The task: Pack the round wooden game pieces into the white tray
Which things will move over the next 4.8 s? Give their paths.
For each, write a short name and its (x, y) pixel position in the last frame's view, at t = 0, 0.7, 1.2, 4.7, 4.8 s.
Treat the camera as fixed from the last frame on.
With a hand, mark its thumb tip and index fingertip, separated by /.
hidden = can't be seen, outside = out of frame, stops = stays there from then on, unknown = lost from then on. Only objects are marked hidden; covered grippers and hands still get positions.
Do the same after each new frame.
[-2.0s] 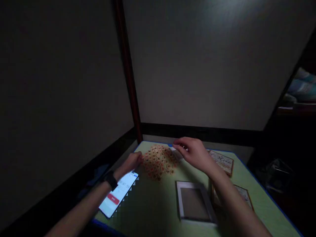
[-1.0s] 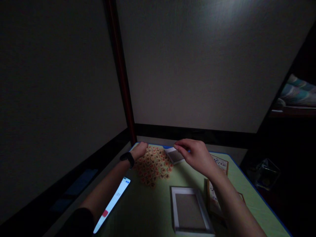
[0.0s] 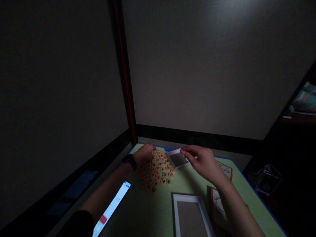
left hand: (151, 156)/(155, 154) (138, 154)/(140, 154) unknown

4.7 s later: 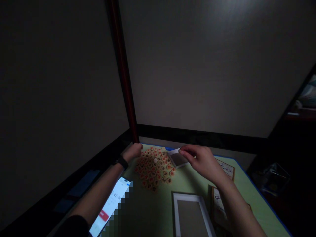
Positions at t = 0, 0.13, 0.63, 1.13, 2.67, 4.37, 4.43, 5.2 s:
left hand: (140, 153)/(144, 152) (149, 155)/(150, 156) (153, 159)/(156, 161) unknown

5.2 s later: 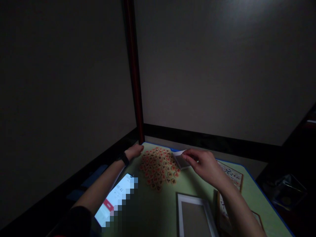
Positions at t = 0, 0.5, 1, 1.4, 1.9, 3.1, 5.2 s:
large white tray: (195, 217) (195, 217) (195, 217) (195, 217) hidden (188, 221) (187, 211)
left hand: (140, 152)/(141, 153) (141, 154)/(143, 155) (149, 160)/(153, 161) (185, 211)/(187, 206) (181, 206)/(185, 201) (173, 192)/(175, 194) unknown
right hand: (184, 156)/(181, 158) (184, 155)/(181, 159) (174, 162)/(172, 163) (174, 162)/(171, 163) (138, 163)/(139, 162) outside/(194, 221) (178, 184)/(173, 187)

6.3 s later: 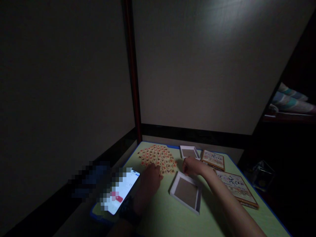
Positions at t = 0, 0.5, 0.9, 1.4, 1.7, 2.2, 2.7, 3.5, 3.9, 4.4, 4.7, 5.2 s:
round wooden game piece: hidden hidden hidden hidden hidden hidden hidden (164, 145) (173, 153) (188, 166) hidden hidden
left hand: (160, 175)/(160, 174) (183, 177)/(182, 180) (183, 179)/(182, 181) (185, 180)/(183, 184) (185, 181)/(183, 185) (185, 181)/(183, 184) (180, 187)/(183, 186) (183, 176)/(183, 176) (181, 165)/(186, 161) (180, 167)/(183, 164) (179, 170)/(180, 166) (178, 170)/(180, 169)
right hand: (189, 173)/(183, 175) (186, 167)/(181, 171) (169, 150)/(166, 152) (163, 148)/(164, 146) (166, 148)/(165, 149) (167, 150)/(164, 147) (156, 148)/(154, 149) (165, 147)/(162, 142) (184, 167)/(183, 164) (187, 167)/(185, 165) (182, 173)/(181, 169) (180, 176)/(180, 170)

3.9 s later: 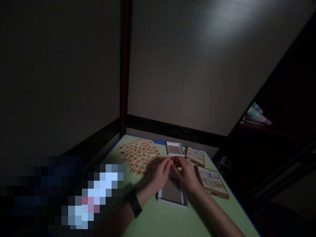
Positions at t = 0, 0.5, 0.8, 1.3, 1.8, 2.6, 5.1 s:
round wooden game piece: hidden (168, 163) (168, 168) (167, 169) (167, 172) (163, 174) (164, 174)
round wooden game piece: (162, 150) (176, 163) hidden hidden hidden hidden (169, 174)
left hand: (169, 163)/(174, 159) (168, 165)/(170, 161) (167, 168)/(168, 164) (166, 167)/(167, 166) (166, 170)/(166, 167) (161, 179)/(161, 177) (161, 176)/(163, 179)
right hand: (173, 164)/(171, 161) (175, 164)/(173, 162) (170, 171)/(169, 166) (168, 173)/(168, 168) (167, 176)/(168, 173) (166, 179)/(165, 176) (171, 179)/(168, 177)

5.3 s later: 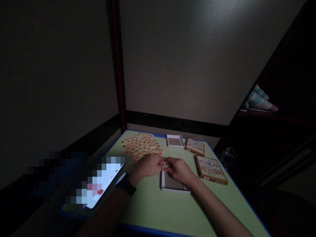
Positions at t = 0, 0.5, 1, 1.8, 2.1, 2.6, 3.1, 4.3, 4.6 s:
round wooden game piece: hidden hidden hidden hidden hidden hidden hidden (152, 130) (176, 148)
right hand: (166, 168)/(164, 165) (170, 170)/(164, 165) (170, 169)/(164, 162) (177, 156)/(174, 154) (176, 156)/(173, 154) (176, 157)/(172, 155) (176, 158)/(172, 156) (178, 154)/(174, 153) (178, 148)/(175, 147)

